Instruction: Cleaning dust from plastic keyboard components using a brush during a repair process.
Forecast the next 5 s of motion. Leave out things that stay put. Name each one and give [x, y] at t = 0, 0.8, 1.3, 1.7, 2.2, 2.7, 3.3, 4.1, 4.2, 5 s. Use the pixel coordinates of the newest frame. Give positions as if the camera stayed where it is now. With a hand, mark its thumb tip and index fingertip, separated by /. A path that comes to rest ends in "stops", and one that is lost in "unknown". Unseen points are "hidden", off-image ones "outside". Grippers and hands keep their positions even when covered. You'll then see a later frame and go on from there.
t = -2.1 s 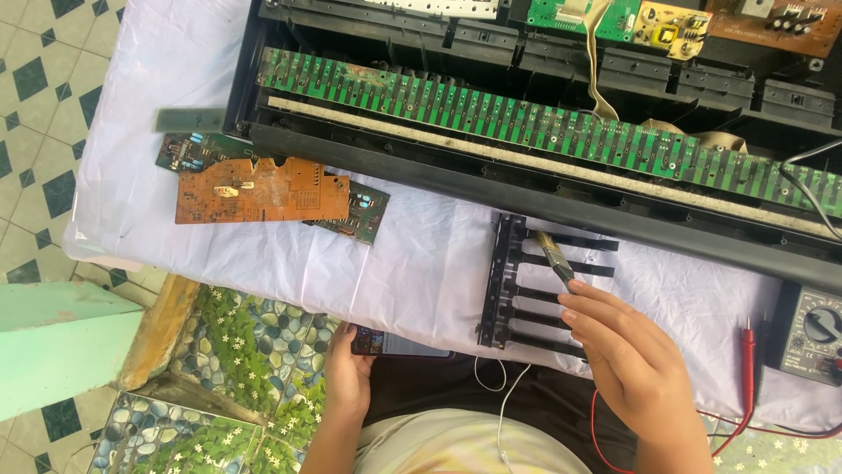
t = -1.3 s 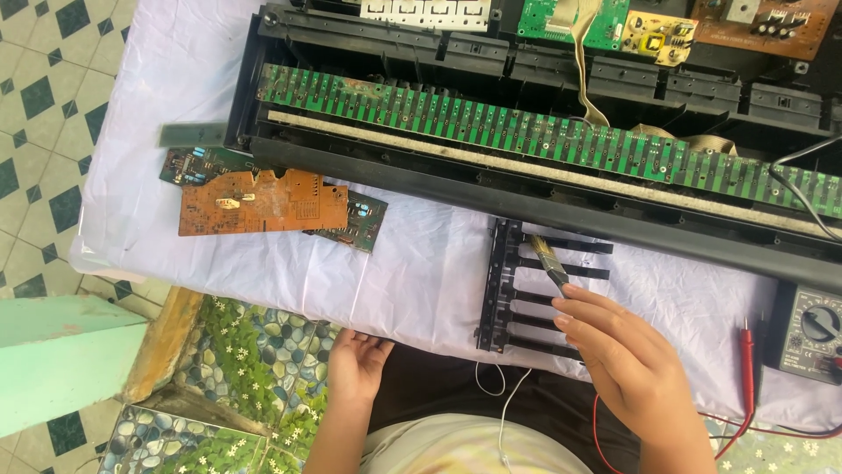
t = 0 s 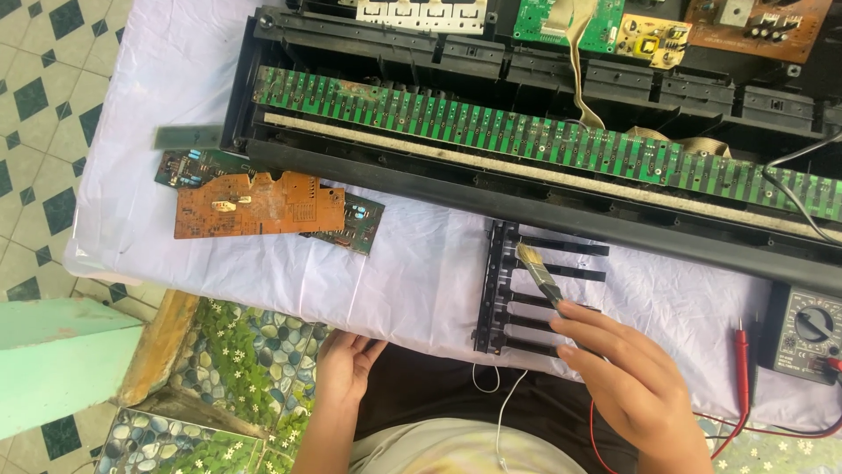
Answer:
small paintbrush: [553, 295] [530, 298] [503, 302] [504, 326] [524, 346] [581, 330] [579, 331] [547, 326] [545, 325] [560, 327]
left hand: [360, 325]/[361, 324] [359, 334]/[357, 317] [399, 375]/[348, 355] [510, 368]/[472, 296] [507, 360]/[486, 305] stops
right hand: [574, 357]/[562, 348] [564, 362]/[539, 349] [524, 388]/[494, 366] [522, 389]/[503, 363] [563, 403]/[543, 384] [627, 340]/[602, 344] [616, 326]/[603, 317] [593, 340]/[571, 337] [590, 334]/[572, 332] [619, 326]/[598, 318]

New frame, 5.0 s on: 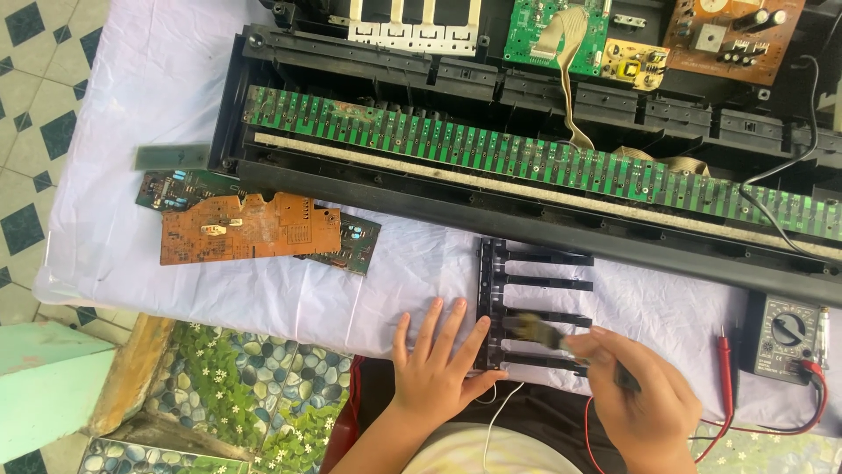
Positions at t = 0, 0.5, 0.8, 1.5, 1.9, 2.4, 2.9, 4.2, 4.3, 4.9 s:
small paintbrush: [562, 342] [589, 345] [583, 353] [576, 354] [568, 351] stops
left hand: [509, 374]/[486, 319] [507, 373]/[485, 319] [476, 396]/[473, 380] [365, 339]/[348, 323] [353, 371]/[348, 360] [352, 355]/[353, 345] [377, 361]/[354, 347] [358, 361]/[355, 340] [355, 358]/[357, 337] [351, 349]/[355, 342]
right hand: [618, 340]/[599, 333] [644, 361]/[621, 356] [637, 376]/[623, 365] [624, 379]/[611, 368] [616, 377]/[604, 366] [624, 375]/[611, 368] stops

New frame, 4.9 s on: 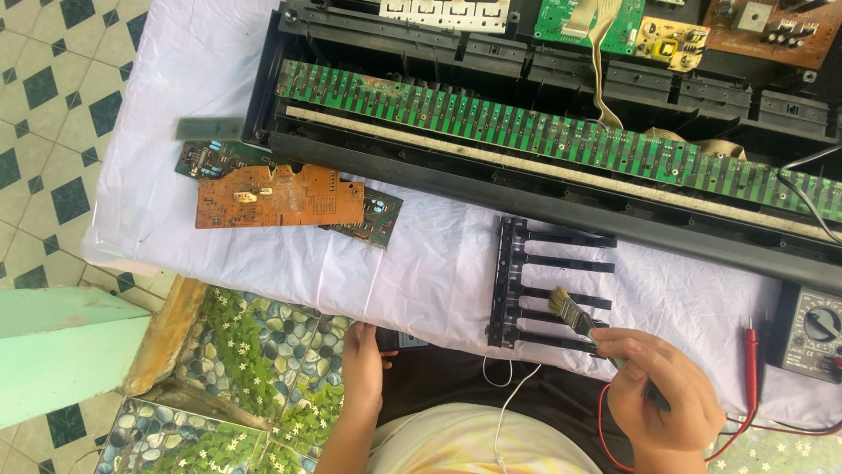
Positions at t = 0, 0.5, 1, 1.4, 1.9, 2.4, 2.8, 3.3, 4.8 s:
small paintbrush: [587, 327] [588, 327] [589, 328] [590, 329] [586, 333] [585, 336] [599, 342] [612, 345] [600, 301]
left hand: [369, 321]/[373, 316] [365, 321]/[375, 319] [366, 317]/[372, 304] [368, 318]/[370, 305] [369, 323]/[373, 314] [369, 330]/[373, 320] [367, 331]/[373, 325] [365, 331]/[373, 325] [376, 318]/[370, 299]
right hand: [643, 354]/[629, 345] [642, 359]/[630, 349] [644, 358]/[632, 348] [646, 362]/[632, 351] [641, 365]/[629, 355] [640, 366]/[628, 356] [650, 374]/[641, 362] [671, 374]/[658, 363] [646, 345]/[633, 329]

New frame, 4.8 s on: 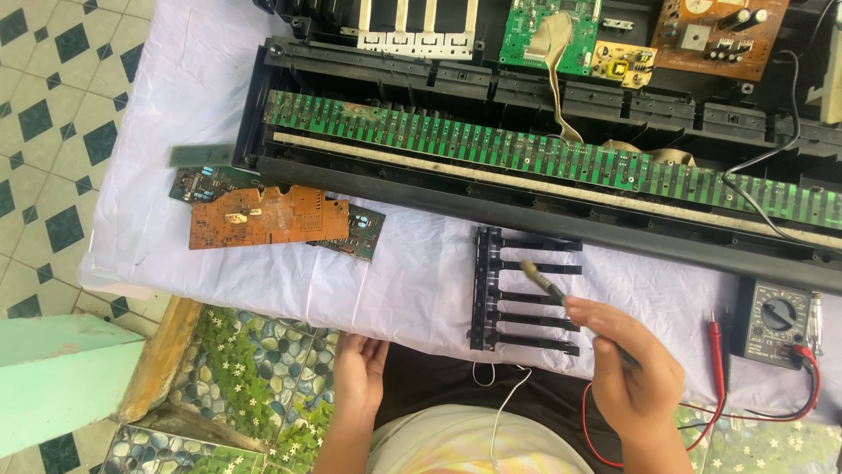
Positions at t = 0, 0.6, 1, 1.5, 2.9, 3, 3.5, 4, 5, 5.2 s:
small paintbrush: [564, 300] [536, 264] [502, 272] [545, 350] [543, 349] [562, 347] [549, 343] [551, 346] [552, 312] [518, 254]
left hand: [364, 329]/[358, 311] [484, 356]/[473, 330] [487, 340]/[474, 317] [490, 342]/[475, 319] stops
right hand: [606, 338]/[594, 325] [560, 311]/[540, 299] [518, 325]/[492, 316] [556, 346]/[539, 342] [593, 388]/[559, 388] [606, 386]/[575, 383] [593, 386]/[567, 382] [592, 381]/[568, 379] [599, 359]/[581, 357] [546, 321]/[516, 317]

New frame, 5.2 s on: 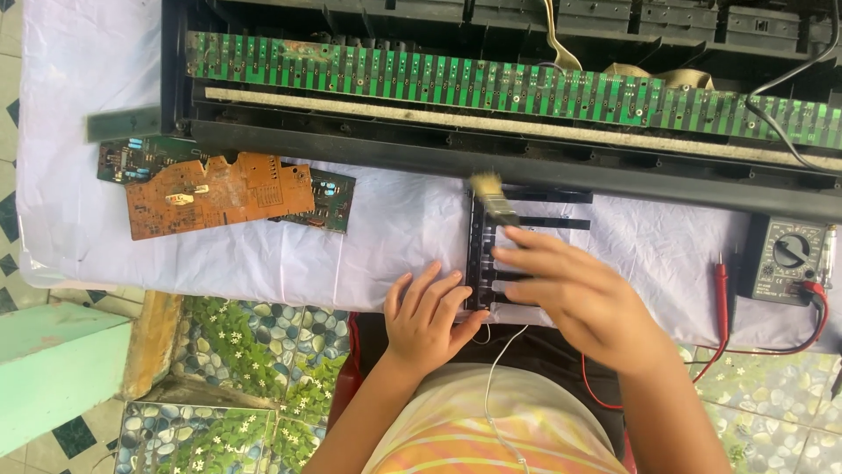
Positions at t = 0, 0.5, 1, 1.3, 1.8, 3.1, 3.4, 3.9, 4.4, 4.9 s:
small paintbrush: [508, 221] [485, 228] [495, 218] [487, 312] [550, 232] [579, 245] [561, 245] [537, 248] [541, 249] [545, 285]
left hand: [486, 309]/[464, 291] [484, 307]/[463, 291] [482, 309]/[464, 292] [478, 309]/[461, 291] [482, 308]/[460, 293] [481, 315]/[456, 305] [490, 328]/[455, 306] [479, 242]/[470, 198] [479, 242]/[472, 203] [466, 237]/[475, 205]
right hand: [543, 298]/[508, 294] [510, 284]/[478, 284] [523, 273]/[493, 253] [514, 374]/[481, 362] [595, 244]/[585, 234] [631, 263]/[614, 250] [601, 267]/[586, 249] [589, 296]/[561, 286] [586, 273]/[558, 255] [581, 329]/[554, 317]

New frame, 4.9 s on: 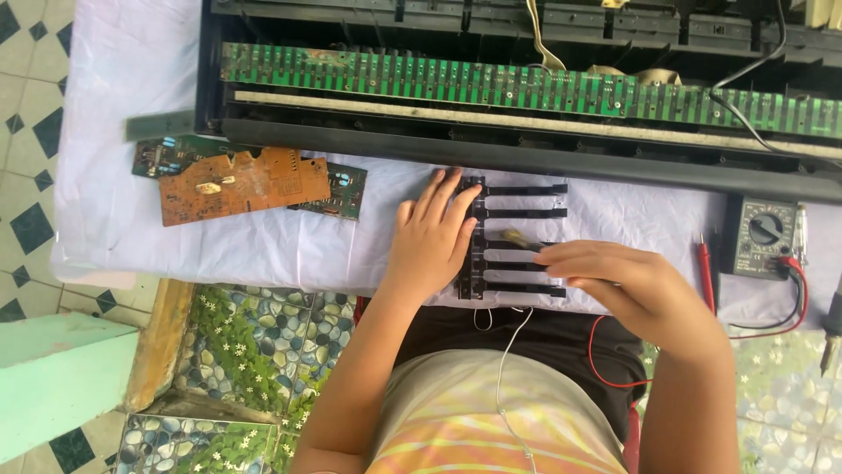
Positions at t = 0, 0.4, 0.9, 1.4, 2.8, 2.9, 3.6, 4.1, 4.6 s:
small paintbrush: [542, 248] [553, 269] [564, 280] [507, 291] [525, 306] [535, 305] [563, 294] [563, 297] [541, 296]
left hand: [470, 218]/[477, 190] [468, 223]/[473, 193] [468, 220]/[475, 192] [467, 218]/[474, 189] [476, 256]/[476, 248] [489, 294]/[473, 277] [469, 289]/[474, 292] [473, 294]/[471, 296] [474, 294]/[472, 294]
right hand: [576, 284]/[551, 275] [594, 284]/[565, 270] [604, 286]/[574, 286] [533, 310]/[516, 293] [568, 332]/[536, 322] [579, 325]/[549, 319] [611, 320]/[581, 303] [616, 326]/[580, 311] [585, 322]/[550, 313]

